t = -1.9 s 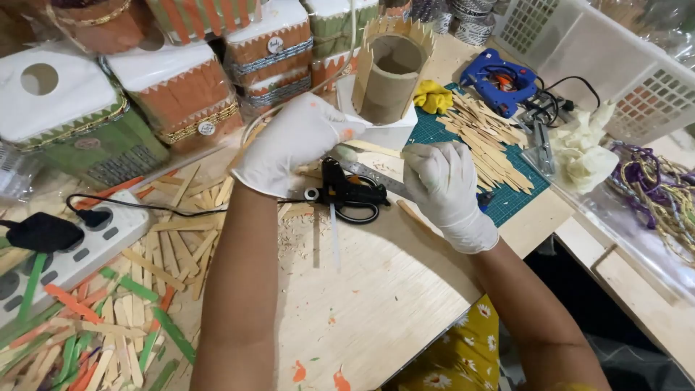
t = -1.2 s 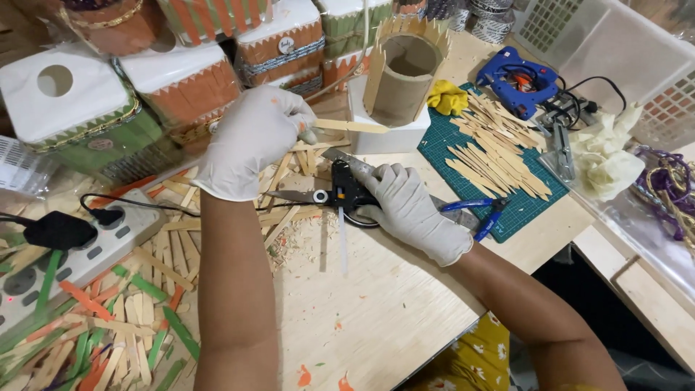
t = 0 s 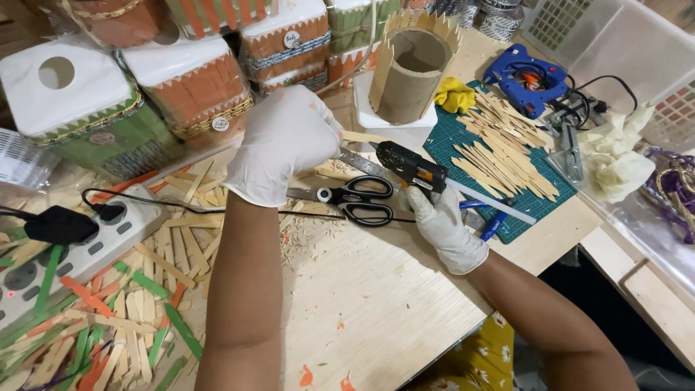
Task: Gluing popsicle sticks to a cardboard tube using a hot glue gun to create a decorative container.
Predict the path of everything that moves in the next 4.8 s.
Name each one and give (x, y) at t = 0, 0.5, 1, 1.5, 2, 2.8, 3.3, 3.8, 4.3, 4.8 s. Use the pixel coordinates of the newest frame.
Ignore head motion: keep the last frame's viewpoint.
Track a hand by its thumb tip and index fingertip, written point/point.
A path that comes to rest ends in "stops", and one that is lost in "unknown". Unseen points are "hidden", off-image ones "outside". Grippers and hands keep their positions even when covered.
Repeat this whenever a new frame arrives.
black hot glue gun: (412, 167) (413, 166) (414, 164) (411, 166) (386, 173) (373, 197) stops
cardboard tube covered with sticks: (412, 70) (412, 70) (412, 70) (412, 70) (412, 70) (412, 70) (412, 70) (417, 72) (427, 74) (412, 77)
pointed wooden popsicle stick: (365, 138) (366, 140) (367, 140) (368, 140) (346, 128) (395, 158) (449, 128) (450, 117) (473, 87) (449, 85)
left hand: (324, 141)/(339, 141) (333, 143)/(346, 143) (335, 141)/(350, 146) (335, 142)/(350, 146) (309, 135)/(321, 133) (370, 133)/(380, 128) (382, 97)/(389, 75) (415, 97)/(442, 58) (438, 91)/(432, 73) (425, 84)/(426, 68)
right hand: (402, 182)/(397, 195) (403, 180)/(398, 198) (409, 180)/(400, 180) (405, 181)/(404, 180) (383, 197)/(386, 173) (400, 178)/(395, 177) (438, 155)/(435, 143) (439, 134)/(443, 124) (467, 107)/(486, 90) (445, 120)/(467, 105)

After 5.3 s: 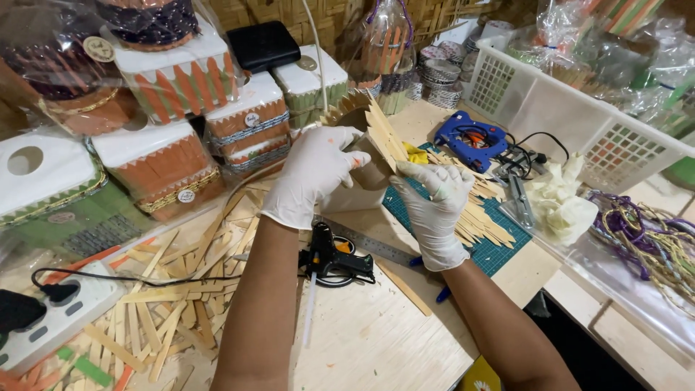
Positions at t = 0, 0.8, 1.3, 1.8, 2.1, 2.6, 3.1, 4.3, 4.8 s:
pointed wooden popsicle stick: (382, 150) (381, 153) (380, 151) (372, 151) (374, 151) (376, 156) (377, 161) (378, 165) (382, 163)
left hand: (365, 160)/(364, 139) (383, 157)/(370, 153) (374, 150)/(366, 158) (370, 146)/(363, 149) (370, 147)/(362, 152) (384, 149)/(369, 161) (388, 154)/(364, 166) (394, 158)/(369, 162) (396, 157)/(373, 164)
right hand: (388, 173)/(402, 167) (386, 176)/(400, 174) (385, 181)/(400, 169) (387, 187)/(391, 178) (390, 185)/(393, 182) (393, 182)/(391, 188) (394, 183)/(389, 189) (395, 184)/(387, 194) (392, 181)/(383, 194)

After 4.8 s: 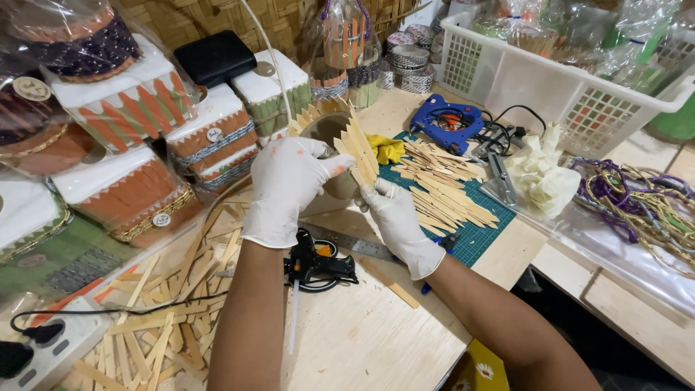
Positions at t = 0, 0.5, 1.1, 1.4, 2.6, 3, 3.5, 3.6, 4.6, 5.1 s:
cardboard tube covered with sticks: (339, 148) (338, 147) (330, 135) (299, 123) (309, 139) stops
pointed wooden popsicle stick: hidden hidden hidden hidden hidden hidden (411, 151) (406, 148) (262, 218) (245, 214)
left hand: (354, 158)/(335, 167) (354, 166)/(339, 162) (361, 158)/(343, 157) (329, 148)/(318, 157) (80, 162)/(16, 190) (71, 130)/(92, 141) (129, 159)/(163, 194) (177, 166)/(221, 161) (249, 257)/(249, 253) (243, 253)/(243, 254)
right hand: (362, 180)/(356, 194) (367, 175)/(361, 191) (382, 168)/(368, 185) (402, 158)/(374, 162) (419, 182)/(418, 180) (422, 194)/(420, 198) (415, 155)/(415, 155) (409, 151)/(404, 148) (305, 297)/(294, 234) (317, 267)/(308, 233)

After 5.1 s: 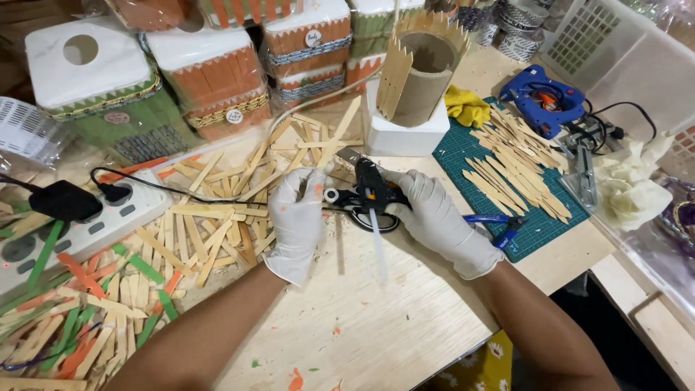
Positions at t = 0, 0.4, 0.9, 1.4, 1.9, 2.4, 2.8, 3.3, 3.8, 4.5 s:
black hot glue gun: (374, 187) (402, 159) (399, 165) (399, 166) (401, 164) (401, 163) (398, 166) (396, 168) (365, 202) (384, 204)
pointed wooden popsicle stick: (339, 134) (343, 142) (354, 154) (356, 154) (357, 153) (356, 154) (356, 154) (354, 151) (340, 133) (426, 171)
left hand: (325, 173)/(326, 174) (323, 177)/(324, 178) (336, 184)/(332, 185) (337, 185)/(333, 187) (340, 187)/(336, 187) (335, 186)/(333, 188) (338, 184)/(336, 186) (335, 184)/(333, 185) (317, 172)/(316, 175) (386, 178)/(387, 180)
right hand: (386, 209)/(387, 173) (401, 177)/(401, 177) (390, 182)/(396, 201) (389, 184)/(394, 202) (391, 182)/(395, 198) (393, 183)/(390, 192) (385, 186)/(389, 194) (383, 180)/(391, 173) (376, 226)/(377, 165) (457, 161)/(467, 154)

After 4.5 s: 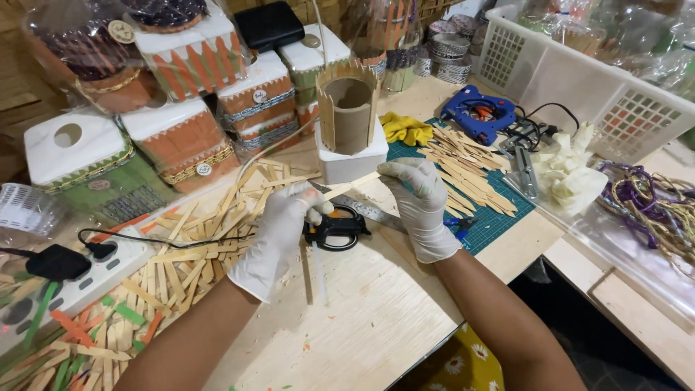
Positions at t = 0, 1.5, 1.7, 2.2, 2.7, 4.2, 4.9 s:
cardboard tube covered with sticks: (349, 110) (373, 116) (373, 115) (371, 113) (359, 100) (348, 173) (358, 136)
pointed wooden popsicle stick: (353, 185) (387, 125) (386, 126) (389, 124) (417, 124) (450, 107) (445, 106)
left hand: (320, 196)/(324, 198) (373, 139)/(364, 112) (374, 141)/(365, 114) (373, 131)/(369, 103) (363, 124)/(353, 113) (282, 154)/(292, 161) (342, 112)/(348, 131)
right hand: (376, 172)/(381, 165) (399, 155)/(403, 152) (399, 156)/(403, 151) (398, 156)/(401, 153) (413, 152)/(414, 147) (439, 137)/(440, 141) (435, 138)/(437, 139)

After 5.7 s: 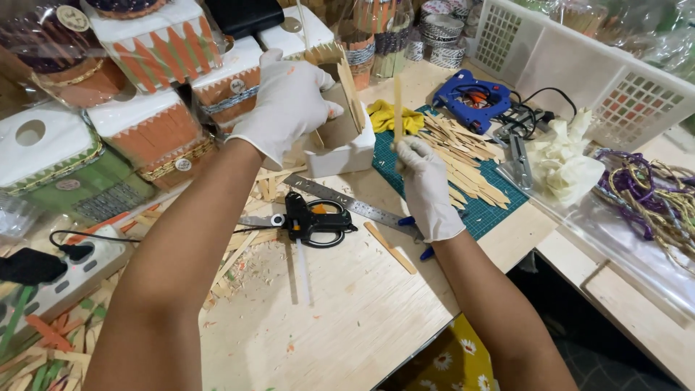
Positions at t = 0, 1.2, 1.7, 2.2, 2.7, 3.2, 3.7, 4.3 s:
cardboard tube covered with sticks: (335, 100) (345, 110) stops
pointed wooden popsicle stick: (397, 109) (359, 124) (357, 126) (355, 128) (353, 130) (355, 130) (354, 124) (355, 124)
left hand: (344, 110)/(331, 94) (347, 123)/(343, 111) (348, 128)/(343, 117) (357, 127)/(335, 107) (361, 130)/(333, 109) (356, 132)/(338, 113) (349, 124)/(339, 112) (349, 122)/(339, 110)
right hand: (399, 145)/(396, 144) (370, 153)/(374, 151) (370, 153)/(375, 154) (373, 154)/(376, 153) (365, 157)/(368, 155) stops

